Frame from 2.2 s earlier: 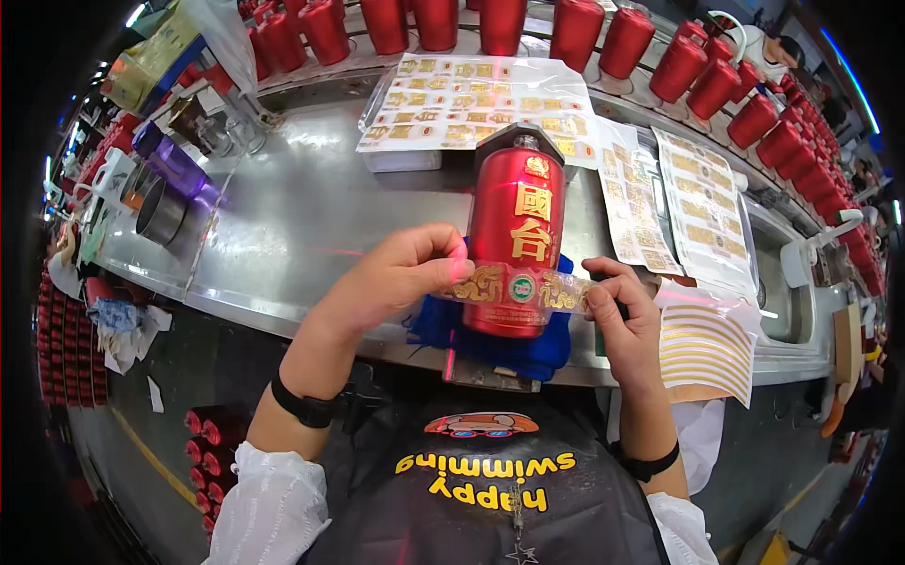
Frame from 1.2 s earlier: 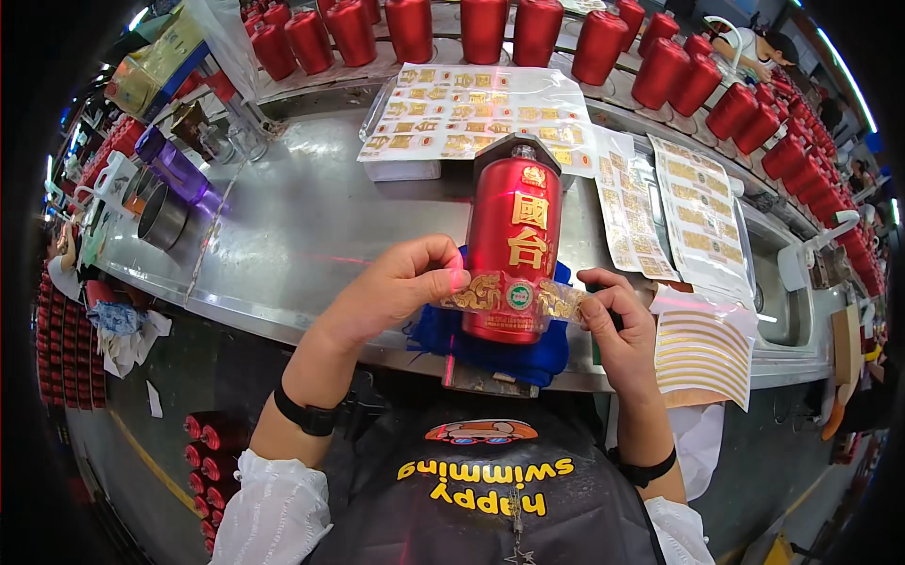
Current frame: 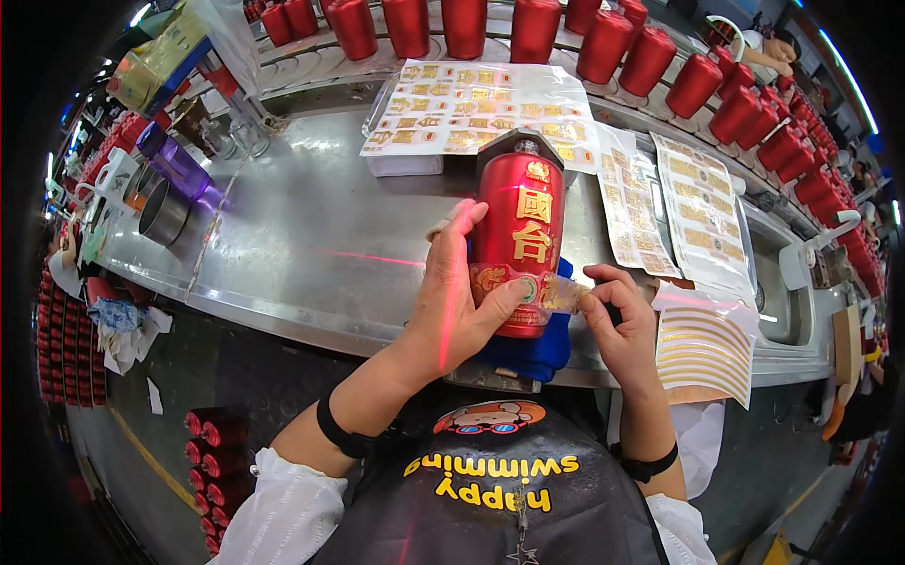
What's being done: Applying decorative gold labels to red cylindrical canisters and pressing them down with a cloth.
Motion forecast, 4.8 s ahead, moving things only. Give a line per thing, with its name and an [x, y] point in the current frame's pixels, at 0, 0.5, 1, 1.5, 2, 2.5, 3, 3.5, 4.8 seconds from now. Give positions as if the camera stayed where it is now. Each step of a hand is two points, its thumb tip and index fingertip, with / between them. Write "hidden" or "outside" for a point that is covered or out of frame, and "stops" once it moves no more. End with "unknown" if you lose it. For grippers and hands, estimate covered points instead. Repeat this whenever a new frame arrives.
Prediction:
dark green scraper card: [612, 312] hidden hidden hidden hidden [628, 323] [621, 297] [620, 329] hidden
left hand: [525, 289]/[477, 207] [502, 268]/[480, 207] [524, 282]/[477, 206] [528, 277]/[475, 203] [515, 349]/[474, 221] [503, 304]/[471, 218] [518, 275]/[474, 215] [514, 276]/[475, 217] [513, 313]/[512, 307]
right hand: [584, 300]/[586, 303] [520, 288]/[559, 229] [549, 280]/[558, 234] [552, 277]/[558, 235] [564, 295]/[565, 296] [602, 291]/[604, 296] [593, 285]/[594, 291] [603, 286]/[602, 304] [556, 303]/[566, 292]

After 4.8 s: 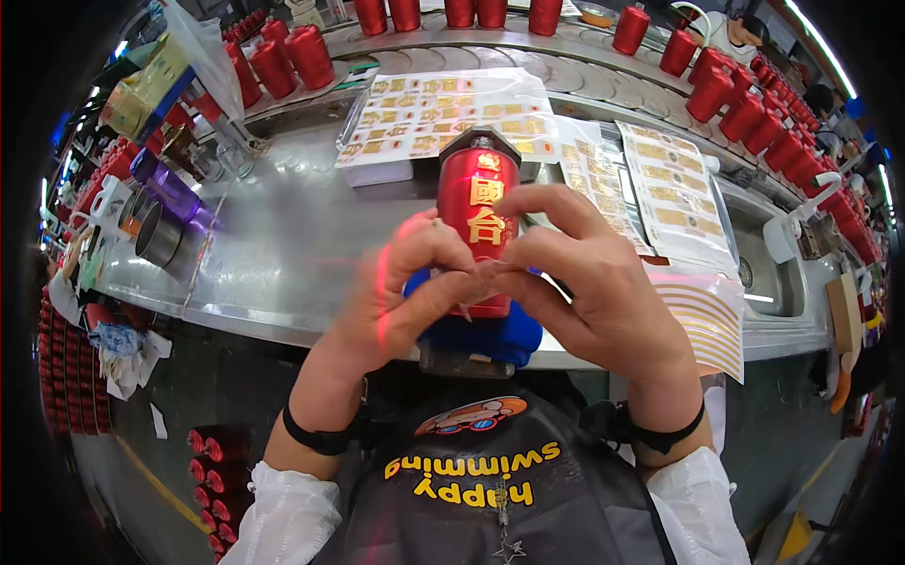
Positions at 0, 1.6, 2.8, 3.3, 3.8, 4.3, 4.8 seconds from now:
gold label strip with green seal: [484, 277] [756, 230] [492, 278] stops
left hand: [470, 290]/[469, 285] [436, 272]/[424, 229] [451, 264]/[441, 277] stops
right hand: [509, 276]/[516, 265] [773, 221]/[776, 226] [565, 281]/[565, 288] [560, 282]/[560, 290] [556, 281]/[559, 290] stops

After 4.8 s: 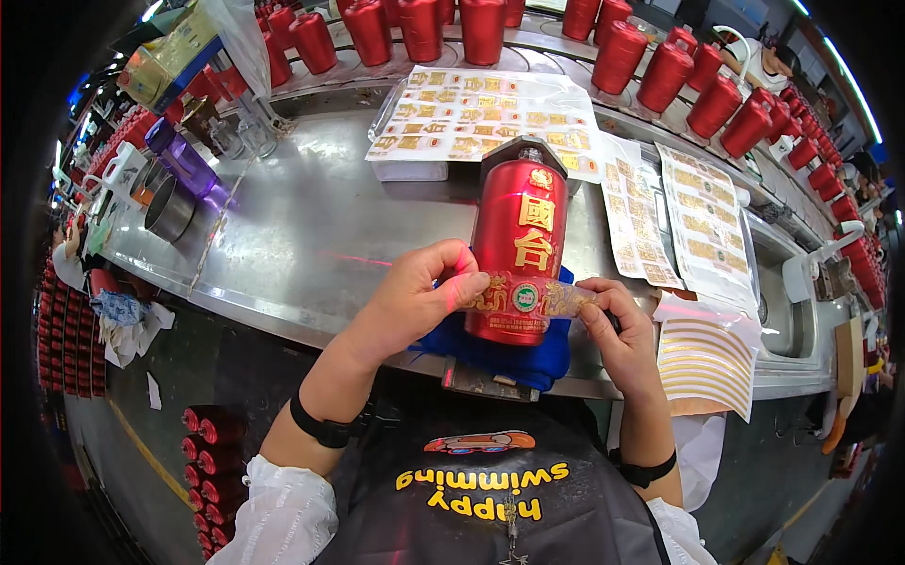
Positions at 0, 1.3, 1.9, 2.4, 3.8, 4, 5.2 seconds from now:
left hand: [487, 278]/[470, 291] [503, 306]/[470, 237] [512, 315]/[473, 230] [506, 302]/[474, 227] unknown
right hand: [583, 309]/[585, 318] [600, 311]/[611, 267] [537, 367]/[540, 305] stops

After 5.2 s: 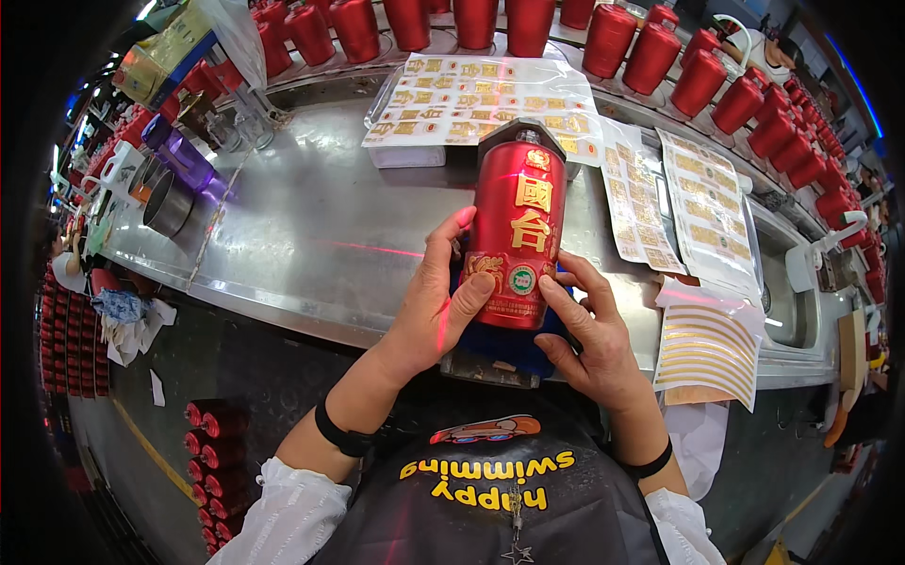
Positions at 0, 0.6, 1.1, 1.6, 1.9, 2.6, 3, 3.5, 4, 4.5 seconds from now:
left hand: [495, 280]/[471, 210] [487, 277]/[473, 212] [481, 275]/[470, 213] [482, 283]/[466, 214] [505, 292]/[466, 212] [527, 274]/[472, 202] [527, 270]/[474, 201] [519, 266]/[467, 199] [516, 258]/[469, 199] [484, 263]/[464, 206]

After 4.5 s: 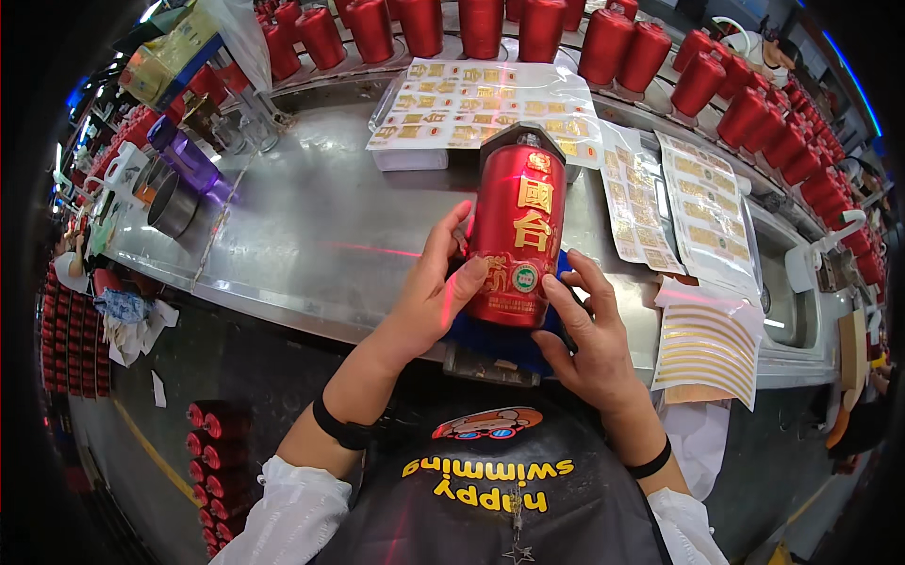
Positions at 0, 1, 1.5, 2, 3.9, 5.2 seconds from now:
dark green scraper card: hidden hidden [542, 348] [561, 310] [567, 327] hidden
left hand: [486, 263]/[466, 208] [494, 288]/[470, 213] [495, 292]/[471, 214] [492, 322]/[470, 226] [511, 256]/[477, 212] [489, 259]/[474, 209]
right hand: [538, 338]/[542, 280] [551, 338]/[551, 291] [545, 351]/[544, 332] [543, 332]/[549, 316] [567, 297]/[567, 297] unknown

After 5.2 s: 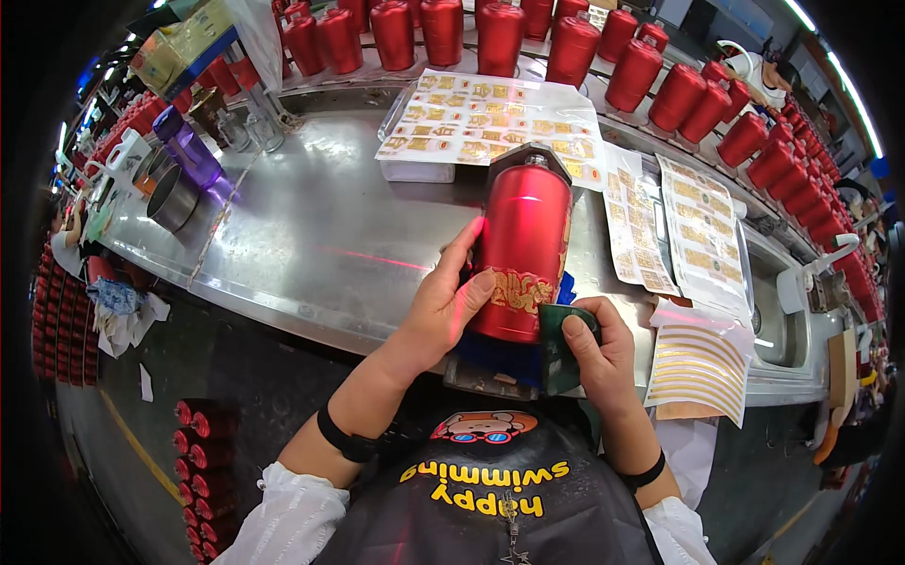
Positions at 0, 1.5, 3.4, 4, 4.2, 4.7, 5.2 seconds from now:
dark green scraper card: hidden [571, 245] [561, 266] [542, 325] [541, 293] [521, 357] [573, 309]
left hand: [495, 275]/[481, 225] [516, 326]/[481, 227] [506, 347]/[472, 248] [515, 340]/[477, 245] [519, 340]/[478, 245] [510, 339]/[475, 252] [513, 340]/[496, 269]

